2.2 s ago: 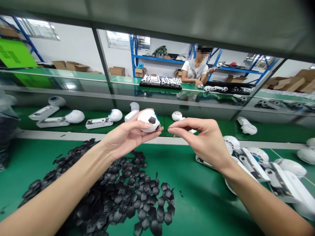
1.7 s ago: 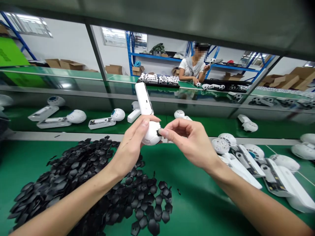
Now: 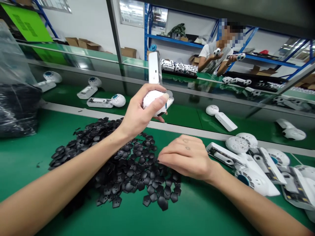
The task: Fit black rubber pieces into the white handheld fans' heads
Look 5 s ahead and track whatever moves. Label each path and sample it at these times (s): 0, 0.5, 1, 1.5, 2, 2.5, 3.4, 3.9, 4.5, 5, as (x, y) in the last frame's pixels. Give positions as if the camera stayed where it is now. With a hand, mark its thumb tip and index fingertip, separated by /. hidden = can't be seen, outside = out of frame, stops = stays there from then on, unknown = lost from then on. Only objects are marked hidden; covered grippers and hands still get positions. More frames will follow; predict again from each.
white handheld fan: hidden hidden hidden hidden hidden (213, 123) (163, 87) (154, 86) hidden hidden
black pentagonal rubber piece: (159, 161) (162, 144) (172, 135) (183, 123) hidden hidden hidden hidden hidden hidden
black pentagonal rubber piece: hidden hidden hidden hidden hidden hidden hidden hidden (171, 132) (187, 115)
left hand: (170, 98)/(164, 93) (169, 103)/(160, 80) (166, 98)/(153, 82) (178, 104)/(173, 102) (187, 121)/(177, 111) (192, 131)/(186, 122) (160, 70)/(154, 94) (162, 73)/(155, 94) (160, 75)/(154, 88) (172, 126)/(175, 120)
right hand: (163, 157)/(158, 163) (166, 143)/(163, 147) (181, 142)/(177, 147) (182, 122)/(182, 115) (174, 137)/(178, 128) (174, 141)/(174, 125) (159, 169)/(158, 167) (160, 166)/(164, 174) (171, 132)/(170, 135) (186, 120)/(185, 116)

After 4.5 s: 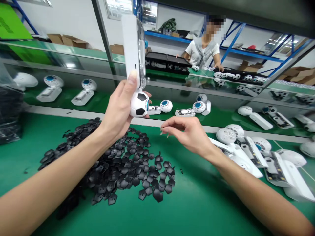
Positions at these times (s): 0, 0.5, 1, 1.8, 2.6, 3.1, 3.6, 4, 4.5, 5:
white handheld fan: (136, 69) (178, 141) (177, 156) (183, 165) (167, 141) (136, 85) (182, 97) (193, 100) stops
white handheld fan: (96, 83) (96, 83) (96, 83) (96, 83) (96, 83) (96, 83) (96, 83) (189, 100) (172, 97) (151, 107)
black pentagonal rubber piece: (162, 128) (175, 110) (173, 120) hidden hidden hidden hidden hidden hidden hidden
left hand: (145, 72)/(142, 86) (162, 122)/(164, 116) (163, 126)/(165, 118) (168, 130)/(175, 126) (171, 123)/(164, 110) (133, 84)/(132, 94) unknown
right hand: (162, 128)/(161, 131) (174, 115)/(174, 111) (170, 127)/(172, 119) (165, 139)/(175, 126) (168, 111)/(177, 112) (177, 118)/(179, 123) (209, 96)/(208, 104) (185, 118)/(187, 123) (165, 163)/(167, 162) (163, 152)/(166, 153)

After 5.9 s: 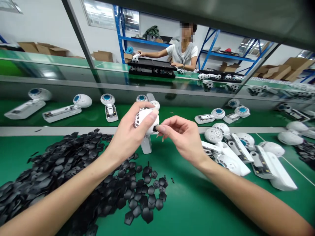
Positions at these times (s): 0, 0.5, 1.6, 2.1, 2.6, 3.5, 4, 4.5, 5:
white handheld fan: (147, 128) (149, 130) (146, 133) (173, 134) hidden (180, 165) (178, 166) (174, 164) (176, 174)
black pentagonal rubber piece: (156, 128) (156, 130) (148, 120) hidden hidden hidden hidden hidden hidden
black pentagonal rubber piece: hidden hidden hidden hidden (168, 126) (156, 141) (156, 142) (157, 144) hidden
left hand: (158, 111)/(154, 111) (172, 133)/(157, 117) (160, 119)/(149, 108) unknown
right hand: (152, 128)/(160, 130) (158, 131)/(157, 132) (160, 175)/(164, 183) unknown

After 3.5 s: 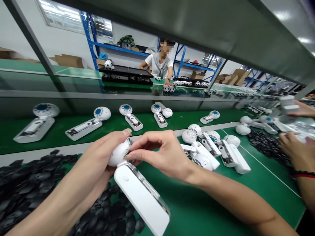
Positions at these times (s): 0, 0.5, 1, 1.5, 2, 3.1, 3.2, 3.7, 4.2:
white handheld fan: (135, 184) (137, 182) (130, 184) (125, 191) (99, 134) (100, 142) (97, 143) (98, 157) (95, 169)
black pentagonal rubber piece: hidden hidden hidden hidden hidden hidden (121, 152) (109, 156) hidden
left hand: (133, 131)/(129, 145) (136, 132)/(130, 142) (135, 137)/(132, 145) (136, 141)/(134, 143) (118, 120)/(111, 116) (109, 114)/(110, 122) (105, 115)/(106, 124) (93, 138)/(114, 145) (110, 156)/(119, 161)
right hand: (119, 161)/(125, 157) (120, 158)/(126, 156) (112, 168)/(141, 155) (111, 172)/(143, 152) (141, 190)/(141, 186) (125, 173)/(122, 180) (121, 155)/(114, 159) (98, 174)/(112, 152) (99, 192)/(127, 155)

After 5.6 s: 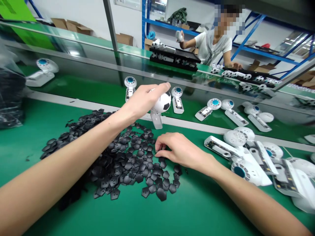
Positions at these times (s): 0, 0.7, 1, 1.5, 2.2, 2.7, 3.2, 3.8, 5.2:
white handheld fan: (159, 108) (168, 94) (172, 93) (182, 86) (171, 80) (171, 77) (162, 76) (162, 72) (182, 97)
black pentagonal rubber piece: (167, 106) (165, 87) (174, 95) hidden hidden hidden hidden hidden hidden
black pentagonal rubber piece: hidden hidden (201, 101) (192, 108) hidden hidden hidden hidden hidden
black pentagonal rubber piece: hidden hidden hidden hidden hidden hidden hidden (176, 147) (188, 115)
left hand: (171, 82)/(160, 102) (171, 80)/(167, 86) (176, 87)/(173, 86) (186, 92)/(187, 102) (185, 98)/(173, 94) (188, 99)/(178, 87) (179, 90)/(170, 86) (175, 82)/(172, 84) (187, 100)/(174, 91)
right hand: (156, 154)/(159, 154) (192, 107)/(187, 113) (201, 99)/(193, 99) (187, 114)/(194, 113) (178, 132)/(175, 135) (164, 156)/(166, 154) (168, 145)/(162, 147) (186, 155)/(176, 163) (186, 118)/(186, 115)

